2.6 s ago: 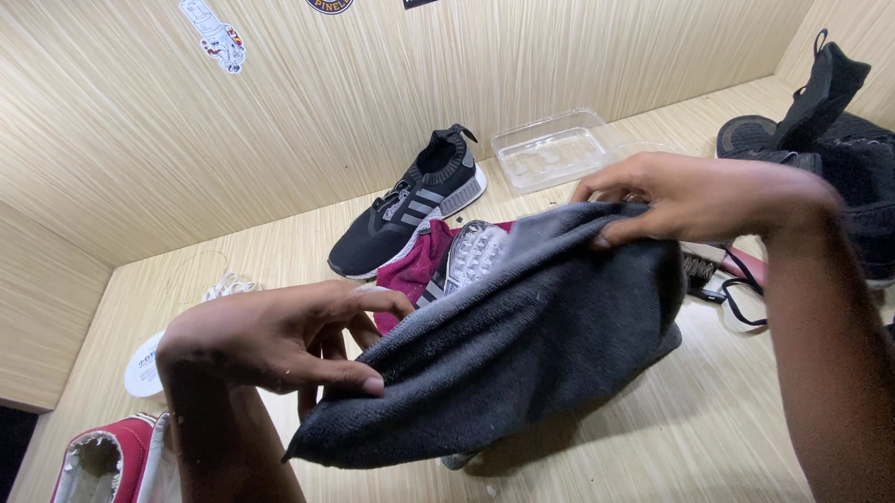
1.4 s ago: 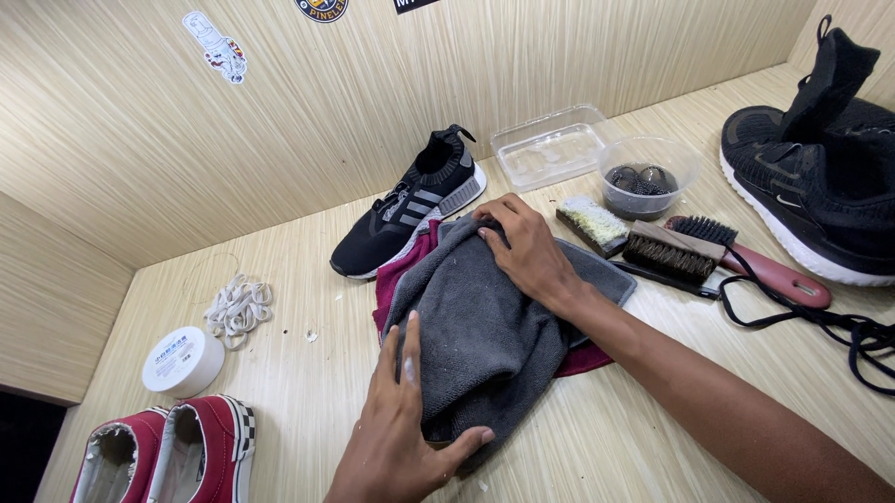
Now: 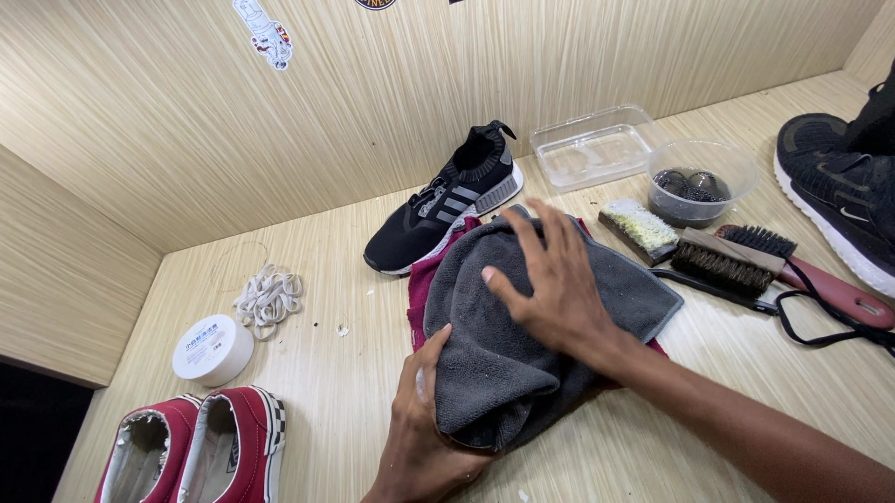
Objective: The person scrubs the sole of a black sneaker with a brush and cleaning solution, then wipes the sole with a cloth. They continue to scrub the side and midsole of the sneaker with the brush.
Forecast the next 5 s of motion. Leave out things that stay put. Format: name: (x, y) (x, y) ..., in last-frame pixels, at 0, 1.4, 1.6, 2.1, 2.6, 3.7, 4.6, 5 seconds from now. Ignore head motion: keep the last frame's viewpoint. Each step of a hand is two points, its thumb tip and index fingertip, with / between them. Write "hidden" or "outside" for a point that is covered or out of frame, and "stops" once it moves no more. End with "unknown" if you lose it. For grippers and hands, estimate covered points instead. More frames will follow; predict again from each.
gray microfiber cloth: (501, 335) (510, 365) (469, 370) (493, 286) (461, 323) (494, 314) (520, 290) (530, 268)
black sneaker with gray stripes: (475, 349) (494, 324) (477, 329) (467, 322) (475, 315) (465, 336) (470, 320) (470, 320)
left hand: (508, 436)/(447, 327) (483, 432)/(407, 328) (503, 461)/(368, 324) (486, 417)/(424, 326) (488, 414)/(426, 326) (492, 413)/(429, 328) stops
right hand: (488, 272)/(501, 212) (450, 423)/(433, 414) (465, 319)/(452, 335) (493, 281)/(507, 227) (470, 371)/(427, 357) (516, 290)/(502, 296) (551, 250)/(534, 237) (533, 274)/(529, 238)

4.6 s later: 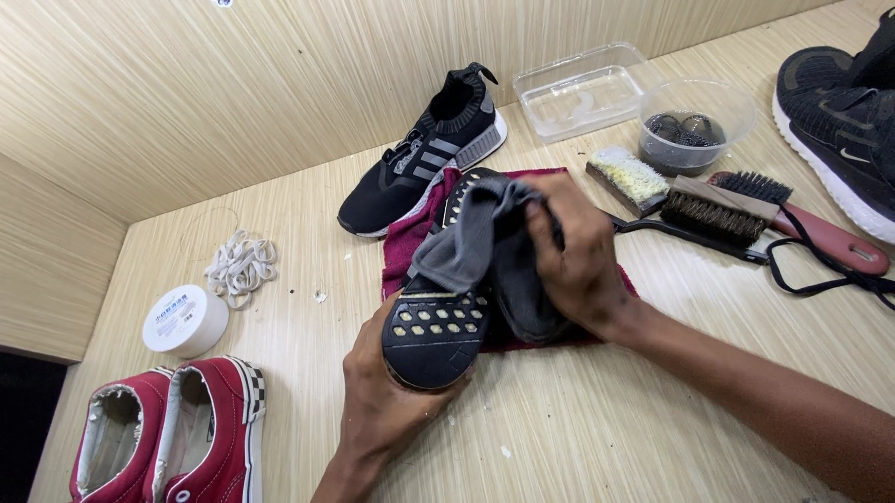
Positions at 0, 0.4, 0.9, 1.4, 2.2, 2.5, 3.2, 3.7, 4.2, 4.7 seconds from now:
gray microfiber cloth: (501, 249) (514, 226) (501, 226) (492, 254) (487, 234) (486, 223) (542, 192) (512, 243) (494, 229) (512, 243)
right hand: (532, 204)/(515, 191) (517, 232)/(513, 193) (467, 247)/(432, 215) (480, 278)/(481, 232) (475, 264)/(455, 237) (475, 261)/(461, 239) (549, 145)/(539, 137) (520, 267)/(485, 253) (507, 257)/(475, 254) (517, 234)/(463, 244)

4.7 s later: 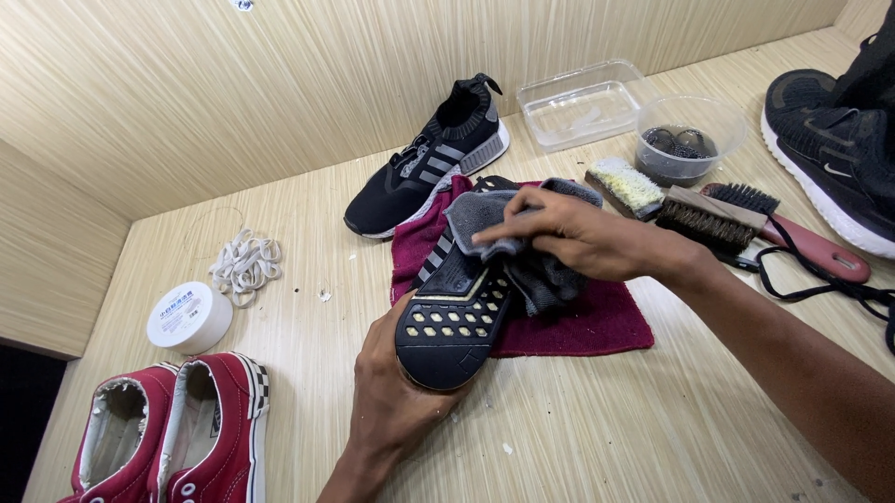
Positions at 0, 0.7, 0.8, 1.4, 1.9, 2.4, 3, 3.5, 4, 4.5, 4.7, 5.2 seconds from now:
gray microfiber cloth: (520, 245) (509, 222) (506, 223) (557, 195) (474, 256) (434, 275) (507, 207) (443, 260) (538, 200) (537, 199) (538, 194) (534, 215)
black sneaker with gray stripes: (459, 284) (458, 285) (456, 285) (465, 282) (471, 287) (469, 287) (463, 287) (461, 288) (486, 290) (492, 290) (505, 290) (459, 299)
left hand: (476, 371)/(420, 292) (475, 375)/(417, 292) (474, 375)/(418, 295) (477, 374)/(416, 289) (477, 379)/(415, 292) (482, 372)/(428, 305) (482, 369)/(421, 291) (471, 365)/(418, 297) (444, 376)/(425, 297) (442, 324)/(452, 286) (485, 329)/(449, 237) (467, 269)/(461, 237)
right hand: (525, 236)/(473, 243) (537, 271)/(497, 271) (528, 274)/(493, 269) (581, 133)/(567, 149) (474, 308)/(435, 302) (463, 314)/(439, 288) (509, 241)/(499, 201) (511, 290)/(463, 261) (558, 191)/(551, 159) (521, 235)/(533, 169) (522, 231)/(529, 166) (553, 198)/(549, 180)

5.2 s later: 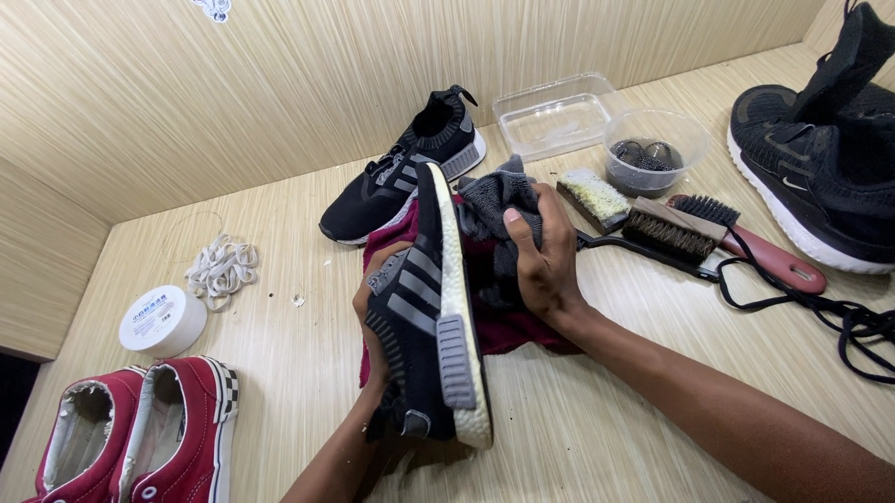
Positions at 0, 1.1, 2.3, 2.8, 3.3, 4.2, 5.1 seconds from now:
gray microfiber cloth: (499, 224) (437, 334) stops
black sneaker with gray stripes: (427, 307) (416, 321) (431, 331) (430, 334) (422, 334) (427, 328) (425, 326)
wooden brush with pale yellow bristles: (594, 200) (566, 191) (536, 115) (543, 120) (545, 95) (557, 73) (563, 70)
left hand: (436, 278)/(429, 246) (406, 282)/(409, 262) (410, 282)/(409, 268) (411, 284)/(410, 270) (407, 284)/(409, 270) (416, 280)/(418, 252) (421, 288)/(419, 283)
right hand: (513, 207)/(512, 190) (558, 194)/(554, 175) (540, 126)/(558, 102) (549, 143)/(554, 109) (554, 116)/(564, 87) (568, 24)/(548, 62) (586, 32)/(580, 44)

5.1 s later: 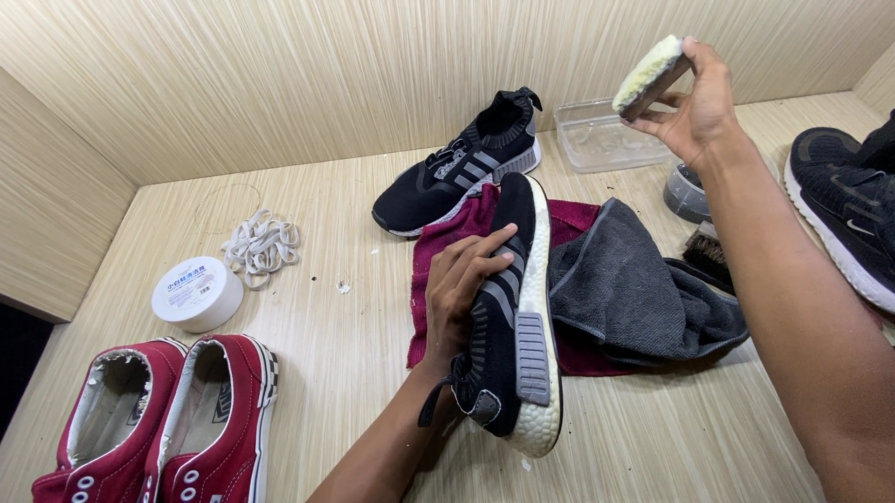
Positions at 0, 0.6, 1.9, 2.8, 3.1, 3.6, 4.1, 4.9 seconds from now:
black sneaker with gray stripes: (510, 310) (509, 313) (496, 337) (487, 340) (496, 347) (507, 349) (507, 351) (481, 353)
wooden brush with pale yellow bristles: (653, 78) (686, 65) (544, 245) (560, 329) (568, 225) (582, 211) (588, 194) (545, 320)
left hand: (510, 272)/(508, 267) (513, 274)/(518, 257) (509, 279)/(502, 290) (508, 288)/(498, 300) (516, 293)/(511, 299) (525, 293)/(517, 303) (524, 300)/(524, 297) (518, 292)/(509, 304)
right hand: (687, 44)/(669, 56) (738, 33)/(672, 75) (533, 313)/(509, 219) (552, 419)/(520, 299) (541, 276)/(542, 189) (555, 254)/(556, 175) (556, 235)/(554, 165) (543, 400)/(492, 308)

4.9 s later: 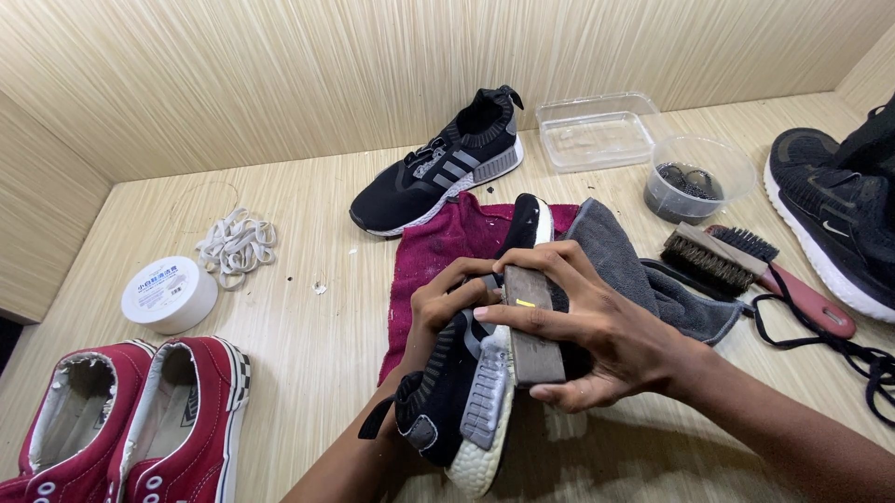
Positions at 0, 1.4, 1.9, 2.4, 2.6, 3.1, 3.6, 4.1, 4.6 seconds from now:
black sneaker with gray stripes: (468, 356) (462, 326) (470, 328) (475, 336) (473, 331) stops
wooden brush with pale yellow bristles: (531, 324) (556, 201) (547, 181) (548, 174) (540, 179) (533, 178) (544, 173) (537, 187) (548, 183)
left hand: (507, 295)/(498, 307) (491, 272)/(491, 268) (501, 282)/(493, 286) (508, 286)/(505, 292) (505, 284)/(503, 290) (502, 287)/(499, 291) stops
right hand: (528, 404)/(479, 312) (561, 180)/(530, 172) (556, 166)/(530, 165) (560, 150)/(524, 161) (540, 150)/(510, 171) (532, 155)/(507, 165) (553, 139)/(511, 151) (540, 159)/(505, 178) (555, 167)/(516, 160)

